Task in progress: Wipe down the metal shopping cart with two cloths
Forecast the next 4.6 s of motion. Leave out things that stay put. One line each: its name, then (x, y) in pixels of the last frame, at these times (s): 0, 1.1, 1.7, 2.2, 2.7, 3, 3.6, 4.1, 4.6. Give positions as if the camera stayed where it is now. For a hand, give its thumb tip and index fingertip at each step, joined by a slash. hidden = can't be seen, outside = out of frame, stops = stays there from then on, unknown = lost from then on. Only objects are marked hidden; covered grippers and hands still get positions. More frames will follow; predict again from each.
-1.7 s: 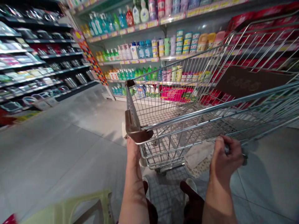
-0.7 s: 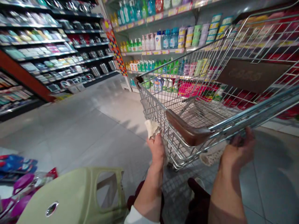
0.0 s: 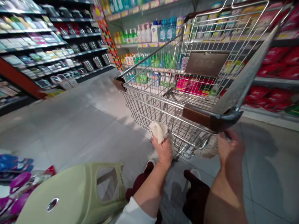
metal shopping cart: (183, 93) (170, 94) (165, 93) stops
cream fluffy cloth: (159, 131) (170, 133) (174, 130) (173, 130) (172, 130) (172, 130) (171, 130) (170, 129) (156, 123)
grey patterned cloth: (210, 146) hidden (201, 129) (200, 134) (196, 136) (196, 139) (193, 140) (189, 138) (189, 131)
left hand: (168, 132)/(165, 130) (173, 134)/(172, 129) (177, 131)/(173, 126) (176, 130)/(174, 126) (175, 131)/(172, 125) (175, 130)/(172, 126) (173, 129)/(170, 127) (170, 129)/(167, 126) (154, 124)/(152, 121)

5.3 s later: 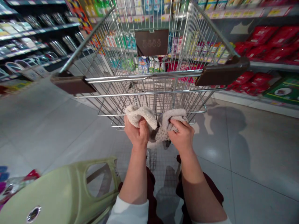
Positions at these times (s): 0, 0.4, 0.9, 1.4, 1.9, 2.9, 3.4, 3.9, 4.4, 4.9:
metal shopping cart: (150, 77) (153, 77) (155, 76) (158, 75) (157, 75) (158, 75) (159, 74) (163, 75) (166, 75) (165, 75)
cream fluffy cloth: (141, 117) (146, 118) (147, 119) (143, 116) (150, 118) (120, 121) (125, 121) (130, 123) stops
grey patterned cloth: (170, 123) (171, 131) (172, 129) (178, 118) (177, 128) (175, 118) (171, 128) (172, 127) (170, 123) (177, 121)
left hand: (141, 118)/(138, 115) (146, 119)/(143, 115) (145, 120)/(140, 115) (140, 114)/(137, 112) (148, 116)/(145, 115) (114, 117)/(111, 114) (118, 113)/(116, 112) (125, 112)/(127, 111) (125, 112)/(128, 111) (126, 112)/(130, 111)
right hand: (171, 126)/(166, 120) (170, 133)/(166, 130) (173, 128)/(172, 122) (178, 122)/(183, 109) (178, 128)/(177, 124) (176, 123)/(175, 116) (174, 126)/(172, 121) (175, 127)/(172, 123) (175, 126)/(169, 124) (178, 125)/(171, 121)

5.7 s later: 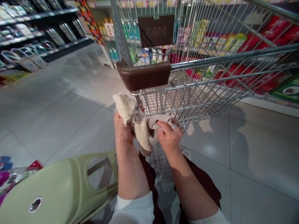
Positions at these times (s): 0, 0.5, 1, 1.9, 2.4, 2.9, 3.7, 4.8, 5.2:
metal shopping cart: (175, 66) (175, 67) (177, 66) (177, 66) (175, 66) (172, 66) (172, 66) (166, 64) (160, 65)
cream fluffy cloth: (134, 119) (134, 123) (134, 115) (153, 109) (150, 108) (145, 109) (145, 109) (139, 109) (130, 111)
grey patterned cloth: (163, 123) (159, 123) (170, 145) (160, 138) (173, 131) (211, 124) hidden (240, 120) outside
left hand: (132, 107)/(136, 106) (129, 109)/(137, 106) (131, 107)/(128, 107) (155, 107)/(149, 107) (151, 107)/(147, 106) (147, 108)/(143, 106) (146, 108)/(143, 107) (140, 110)/(137, 113) (132, 109)/(128, 115)
right hand: (160, 125)/(154, 123) (160, 126)/(155, 121) (165, 143)/(163, 142) (162, 129)/(164, 127) (180, 124)/(181, 124) (224, 119)/(229, 119) unknown

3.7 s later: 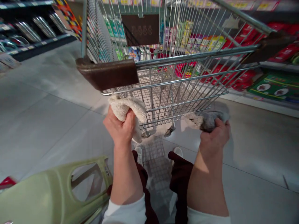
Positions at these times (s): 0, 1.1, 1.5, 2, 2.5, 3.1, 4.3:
metal shopping cart: (153, 65) (148, 63) (141, 64) (135, 63) (137, 57) (133, 67) (134, 80)
cream fluffy cloth: (129, 110) (123, 111) (113, 113) (106, 119) (105, 125) (100, 138) (2, 137)
grey patterned cloth: hidden (220, 116) (272, 43) (245, 45) (224, 67) (211, 82) (235, 105)
left hand: (130, 109)/(127, 108) (124, 111)/(121, 115) (115, 111)/(111, 118) (107, 118)/(105, 127) (107, 124)/(105, 131) (96, 135)/(101, 130) outside

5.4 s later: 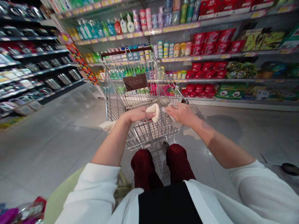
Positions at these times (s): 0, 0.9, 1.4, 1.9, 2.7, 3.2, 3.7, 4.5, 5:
cream fluffy cloth: (152, 113) (169, 107) (172, 108) (170, 104) stops
grey patterned cloth: (169, 111) (185, 100) (184, 107) (181, 120) (183, 121) (169, 127) (157, 121) (153, 122) (152, 129)
left hand: (157, 117)/(153, 120) (177, 106)/(169, 113) (177, 105)/(171, 114) (174, 102)/(166, 110) unknown
right hand: (167, 112)/(166, 110) (176, 102)/(177, 108) (178, 117)/(182, 108) (185, 116)/(182, 114) (179, 127)/(175, 120) (168, 133)/(167, 128) (160, 125)/(158, 121) (154, 127)/(152, 124) (154, 132)/(150, 129)

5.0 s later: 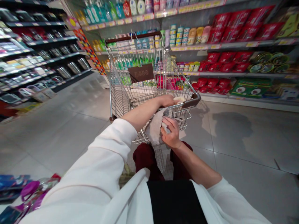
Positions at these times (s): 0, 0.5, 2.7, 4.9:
cream fluffy cloth: (178, 100) (178, 100) (170, 101) (124, 139)
grey patterned cloth: (158, 124) (154, 130) (154, 79) (148, 94)
left hand: (181, 102)/(172, 106) (181, 101)/(172, 104) (171, 103)/(166, 102) (136, 137)/(132, 134)
right hand: (160, 128)/(156, 124) (157, 134)/(153, 132) (160, 74)/(157, 72) (149, 93)/(147, 91)

